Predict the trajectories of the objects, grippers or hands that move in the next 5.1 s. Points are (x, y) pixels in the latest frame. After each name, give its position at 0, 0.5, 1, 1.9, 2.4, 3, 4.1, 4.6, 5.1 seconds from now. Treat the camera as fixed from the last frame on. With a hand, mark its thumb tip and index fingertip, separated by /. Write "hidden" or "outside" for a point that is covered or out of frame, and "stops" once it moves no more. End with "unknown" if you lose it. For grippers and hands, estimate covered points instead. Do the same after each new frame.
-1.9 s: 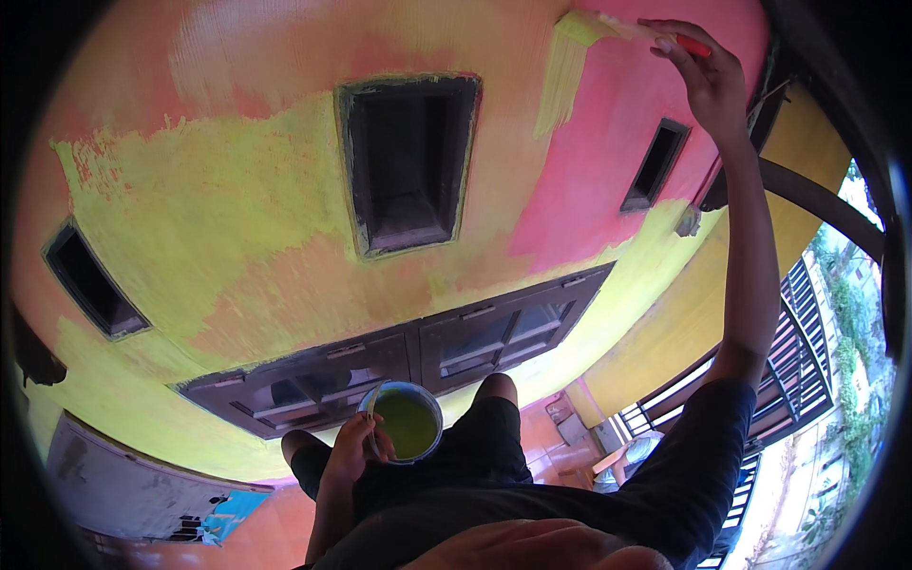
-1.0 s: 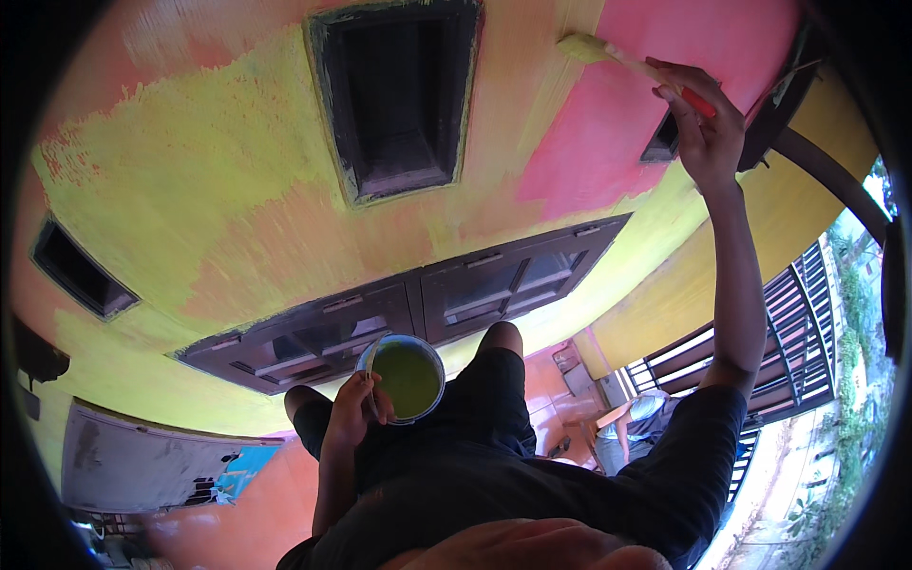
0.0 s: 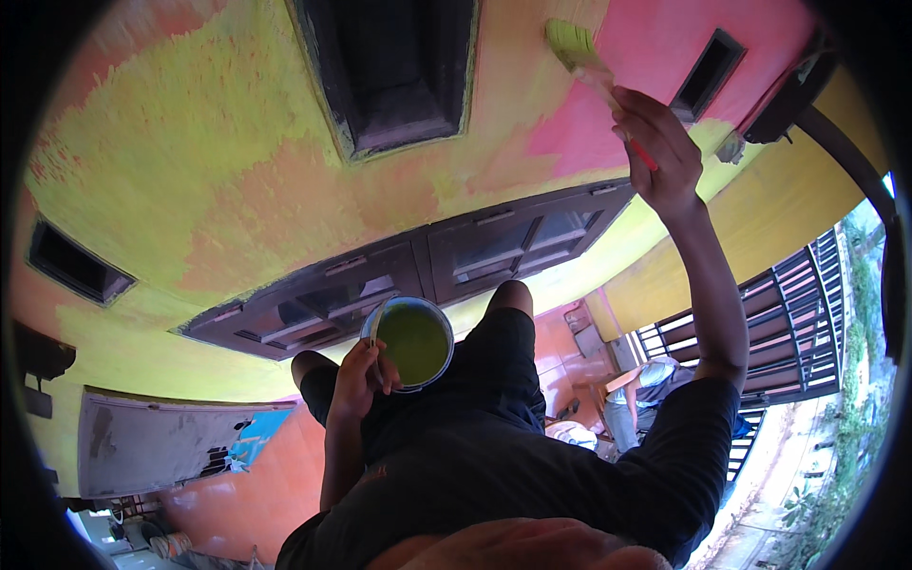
red-handled paintbrush: (601, 83) (569, 144) (530, 219) (536, 192) (526, 214) (521, 167) (502, 197) (474, 247) (454, 229)
right hand: (620, 127)/(619, 117) (584, 180)/(584, 169) (550, 244)/(543, 235) (561, 221)/(550, 212) (545, 244)/(534, 233) (544, 208)/(537, 199) (520, 236)/(513, 227) (496, 272)/(481, 263) (476, 263)/(465, 258)

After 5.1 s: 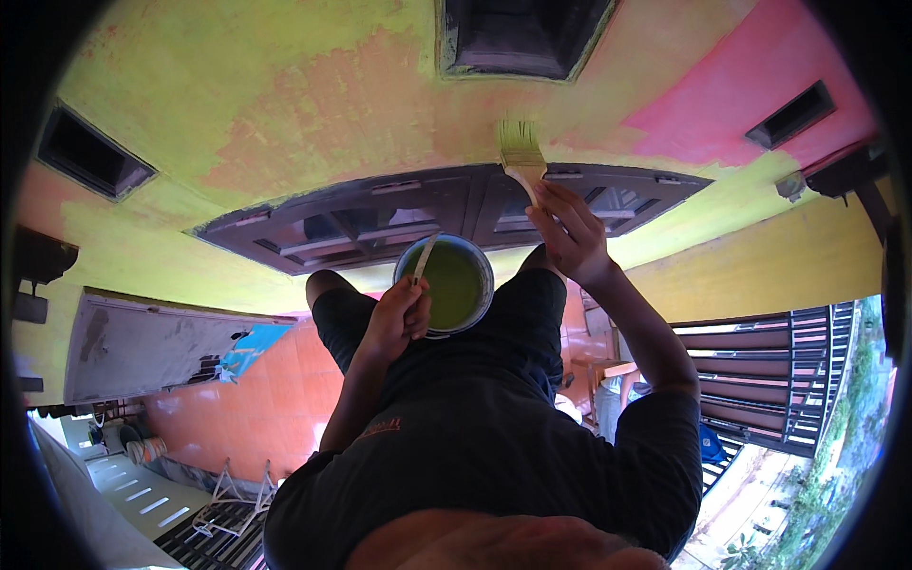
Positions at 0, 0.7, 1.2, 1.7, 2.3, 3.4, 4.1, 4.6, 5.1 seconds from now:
red-handled paintbrush: (529, 175) (550, 170) (696, 116) (706, 114) (717, 113) (791, 46) (587, 188) hidden hidden
right hand: (542, 217)/(535, 208) (563, 215)/(553, 204) (718, 140)/(714, 119) unknown

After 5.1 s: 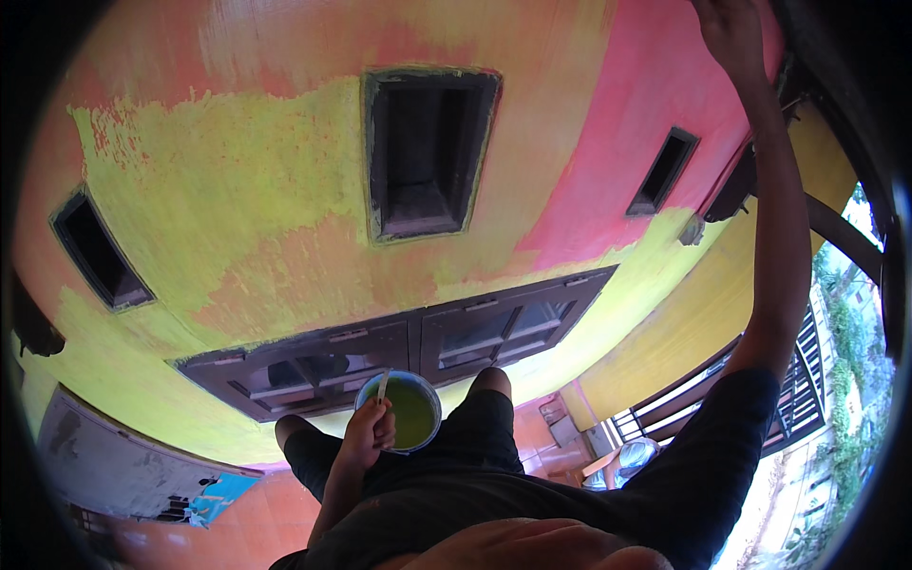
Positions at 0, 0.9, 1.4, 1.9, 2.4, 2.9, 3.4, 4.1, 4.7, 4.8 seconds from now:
red-handled paintbrush: hidden hidden (577, 187) (605, 116) (631, 41) (610, 86) (586, 136) (606, 125) (673, 106) (644, 113)

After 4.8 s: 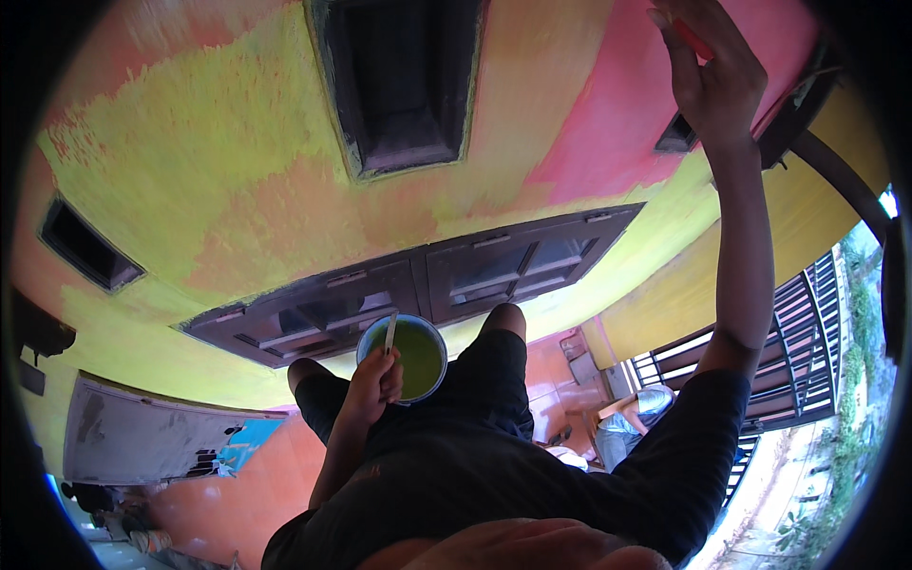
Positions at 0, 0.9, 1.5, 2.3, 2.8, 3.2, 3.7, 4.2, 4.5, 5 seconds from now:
red-handled paintbrush: (680, 26) (580, 137) (564, 189) (486, 306) (398, 348) (402, 349) (401, 340) (402, 346) (403, 350) (407, 355)
left hand: (387, 353)/(396, 357) (385, 356)/(395, 360) (386, 355)/(396, 360) (381, 353)/(392, 359) (359, 362)/(375, 363) stops
right hand: (660, 26)/(659, 8) (589, 178)/(583, 167) (581, 216)/(577, 206) (509, 301)/(504, 295) (393, 351)/(394, 345) (396, 349)/(399, 345) (397, 342)/(401, 339) (406, 349)/(405, 341) stops

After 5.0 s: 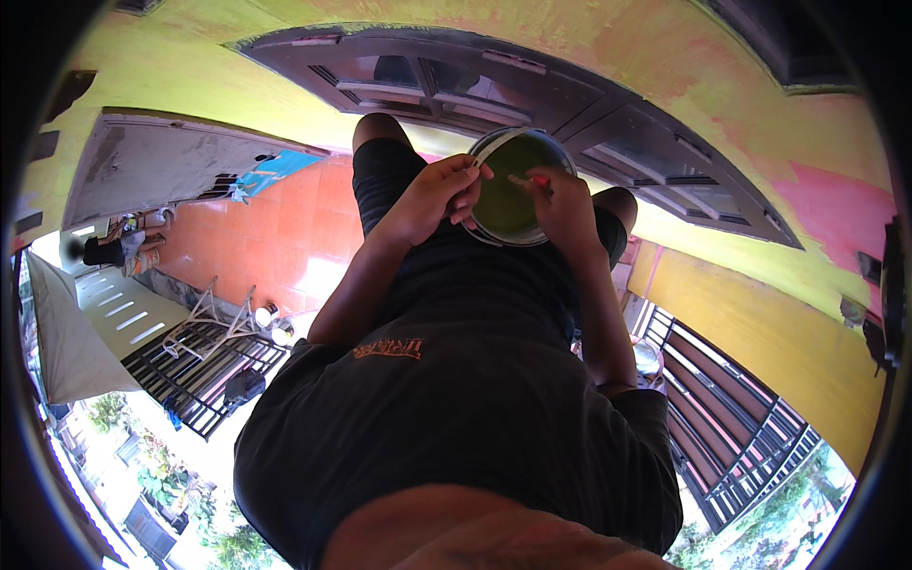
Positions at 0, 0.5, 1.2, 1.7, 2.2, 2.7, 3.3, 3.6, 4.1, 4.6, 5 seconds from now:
red-handled paintbrush: (523, 184) (521, 183) (529, 177) (580, 173) (852, 213) hidden hidden hidden hidden hidden (877, 266)
left hand: (475, 167)/(491, 178) (474, 169)/(490, 179) (475, 166)/(491, 179) (481, 167)/(495, 180) (492, 163)/(499, 175) (507, 158)/(510, 168) (509, 164)/(510, 172) (508, 164)/(510, 173) (508, 166)/(510, 175) stops
right hand: (532, 180)/(532, 174) (531, 180)/(530, 175) (531, 178)/(535, 174) (615, 168)/(610, 163) (868, 272)/(871, 252) unknown

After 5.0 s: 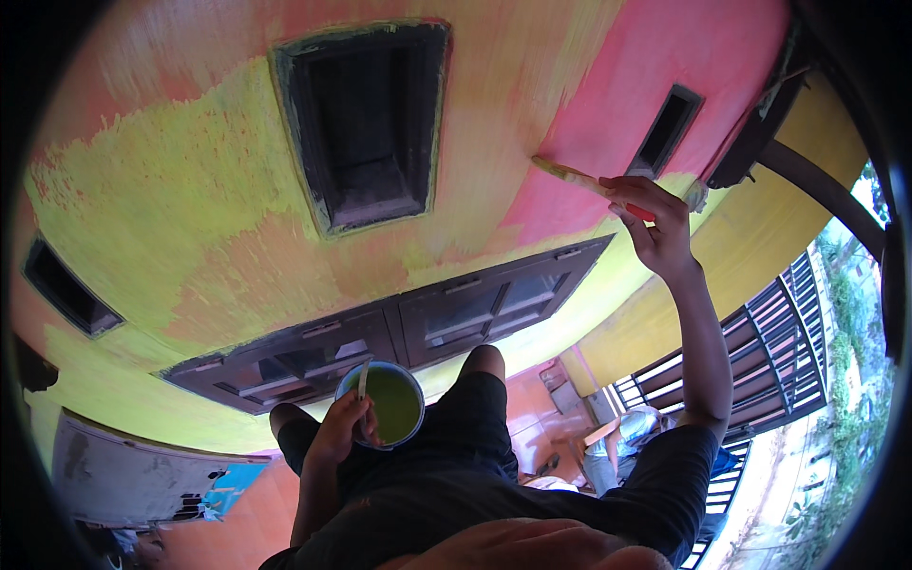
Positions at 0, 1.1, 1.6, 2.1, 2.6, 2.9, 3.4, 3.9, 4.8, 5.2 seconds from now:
red-handled paintbrush: (591, 184) (633, 86) (554, 231) outside (663, 13) (656, 30) (653, 9) outside outside hidden
right hand: (615, 195)/(611, 180) (661, 109)/(657, 93) (570, 257)/(566, 248) outside unknown

